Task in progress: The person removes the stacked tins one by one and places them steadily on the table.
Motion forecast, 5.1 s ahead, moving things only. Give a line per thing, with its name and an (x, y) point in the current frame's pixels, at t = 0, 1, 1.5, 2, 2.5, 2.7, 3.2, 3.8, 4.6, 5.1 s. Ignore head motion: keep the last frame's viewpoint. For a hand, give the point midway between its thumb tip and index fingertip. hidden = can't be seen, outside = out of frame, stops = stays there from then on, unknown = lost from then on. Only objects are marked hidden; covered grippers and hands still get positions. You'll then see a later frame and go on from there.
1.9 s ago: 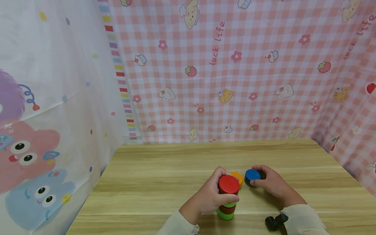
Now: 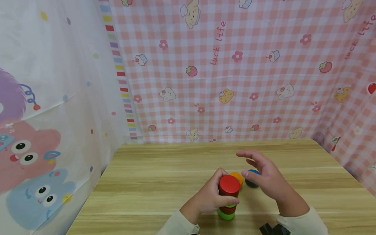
red round tin: (229, 186) (229, 186) (229, 187) (230, 187) (230, 187) (230, 187) (231, 184) (234, 181) (237, 176) (241, 172)
right hand: (236, 160) (227, 177) (226, 182) (226, 183) (226, 183) (226, 183) (227, 180) (229, 176) (232, 172) (236, 168)

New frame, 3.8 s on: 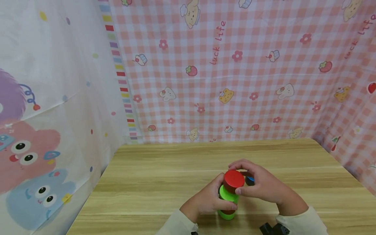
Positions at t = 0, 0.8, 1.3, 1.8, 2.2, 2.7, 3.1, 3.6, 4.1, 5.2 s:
red round tin: (234, 181) (237, 176) (241, 172) (247, 169) (253, 165) (263, 162) (268, 162) (273, 165) (276, 167) (275, 169)
right hand: (229, 176) (232, 171) (236, 168) (241, 165) (247, 161) (257, 157) (262, 157) (267, 159) (270, 161) (269, 164)

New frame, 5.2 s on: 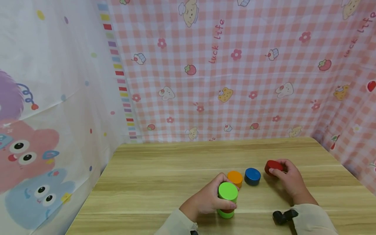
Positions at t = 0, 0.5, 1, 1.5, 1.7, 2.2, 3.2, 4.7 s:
red round tin: (274, 168) (273, 171) (271, 173) stops
right hand: (268, 163) (267, 165) (265, 169) (264, 170) (264, 168) (264, 167) (261, 152) (228, 182)

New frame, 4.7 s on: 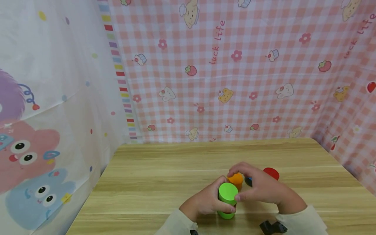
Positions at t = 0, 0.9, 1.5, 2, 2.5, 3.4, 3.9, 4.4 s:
green round tin: (228, 194) (228, 194) (228, 194) (232, 189) (238, 184) (250, 175) (262, 168) (275, 165)
right hand: (228, 183) (225, 190) (225, 191) (230, 186) (235, 180) (245, 171) (256, 164) (269, 162)

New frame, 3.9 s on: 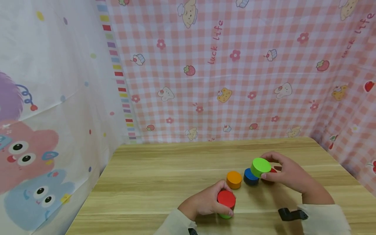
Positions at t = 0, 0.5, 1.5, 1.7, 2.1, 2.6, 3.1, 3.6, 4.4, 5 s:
green round tin: (261, 168) (274, 165) (291, 166) (291, 168) (290, 172) stops
right hand: (255, 164) (268, 161) (285, 164) (285, 165) (284, 169) (283, 171) (287, 157) (273, 149) (235, 176) (223, 198)

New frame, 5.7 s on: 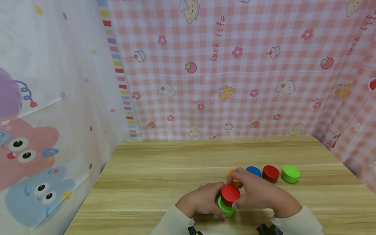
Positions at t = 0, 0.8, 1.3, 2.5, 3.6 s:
red round tin: (230, 195) (254, 173) (279, 164) (310, 172) hidden
green round tin: (226, 208) (227, 206) (227, 206) (226, 206) (213, 179)
left hand: (224, 202) (224, 202) (223, 202) (223, 202) (212, 176)
right hand: (227, 193) (250, 170) (273, 160) (306, 169) unknown

